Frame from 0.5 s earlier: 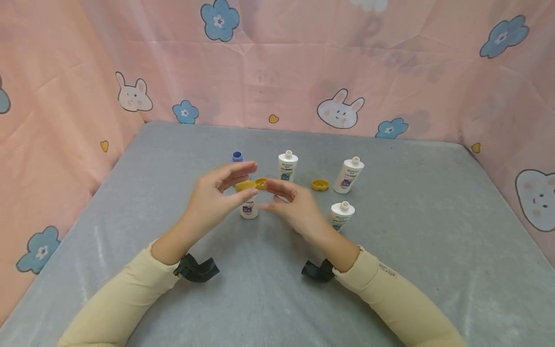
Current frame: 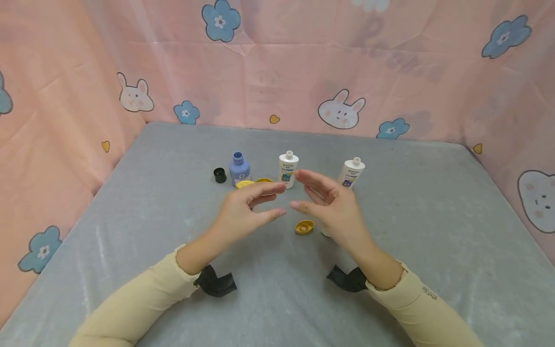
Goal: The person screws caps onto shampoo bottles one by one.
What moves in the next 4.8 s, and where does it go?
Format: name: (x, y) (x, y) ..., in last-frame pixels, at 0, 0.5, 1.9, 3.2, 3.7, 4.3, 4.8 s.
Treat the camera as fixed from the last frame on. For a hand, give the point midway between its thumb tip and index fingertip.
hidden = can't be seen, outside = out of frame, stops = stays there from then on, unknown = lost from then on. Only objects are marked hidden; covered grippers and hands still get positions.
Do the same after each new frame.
white shampoo bottle with blue-green label: (339, 219) (339, 219) (337, 219) (332, 202) (332, 200) (331, 205) (328, 208)
gold oval cap: (304, 227) (304, 227) (304, 226) (301, 192) (300, 183) stops
left hand: (293, 199) (312, 214) (316, 227) (314, 192) (311, 184) stops
right hand: (303, 187) (343, 186) (339, 213) (336, 191) (334, 191) (332, 194) (328, 199)

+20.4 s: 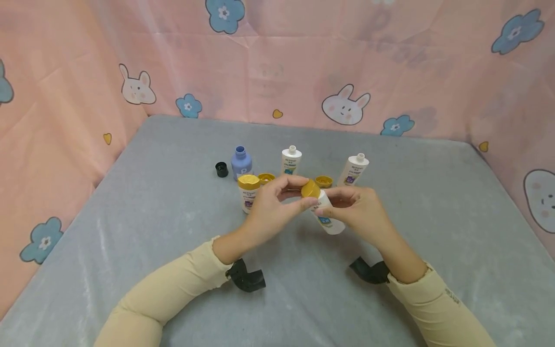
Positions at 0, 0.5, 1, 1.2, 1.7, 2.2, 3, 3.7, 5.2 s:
white shampoo bottle with blue-green label: (326, 213) (327, 217) (328, 214) (328, 215) (328, 217) (327, 217) (327, 223) (325, 208) (319, 204)
gold oval cap: (310, 191) (312, 192) (313, 190) (313, 190) (314, 192) (315, 193) (316, 197) (316, 185) (326, 187)
left hand: (321, 193) (322, 195) (321, 192) (322, 192) (322, 193) (322, 192) (323, 195) (325, 191) (331, 191)
right hand: (323, 203) (326, 206) (326, 204) (326, 204) (326, 206) (327, 206) (329, 209) (326, 195) (331, 195)

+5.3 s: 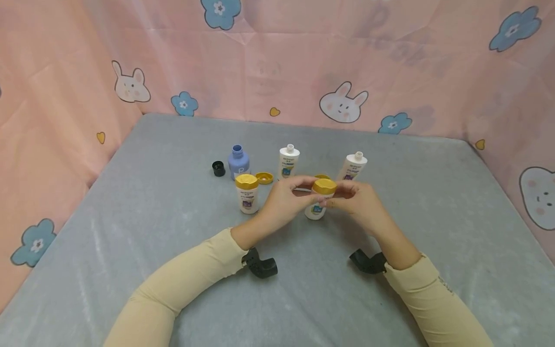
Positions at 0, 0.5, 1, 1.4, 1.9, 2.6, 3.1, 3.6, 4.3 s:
white shampoo bottle with blue-green label: (318, 204) (319, 206) (330, 205) stops
periwinkle blue bottle: (238, 163) (238, 163) (238, 163) (238, 163) (238, 163) (238, 163) (239, 163) (239, 163) (245, 147)
left hand: (330, 190) (332, 190) (321, 173) (285, 149) (246, 137) (227, 147) (231, 161) (232, 168) (228, 158)
right hand: (329, 194) (329, 195) (333, 179) (312, 164) (266, 152) (251, 155) (250, 160) (249, 162) (253, 143)

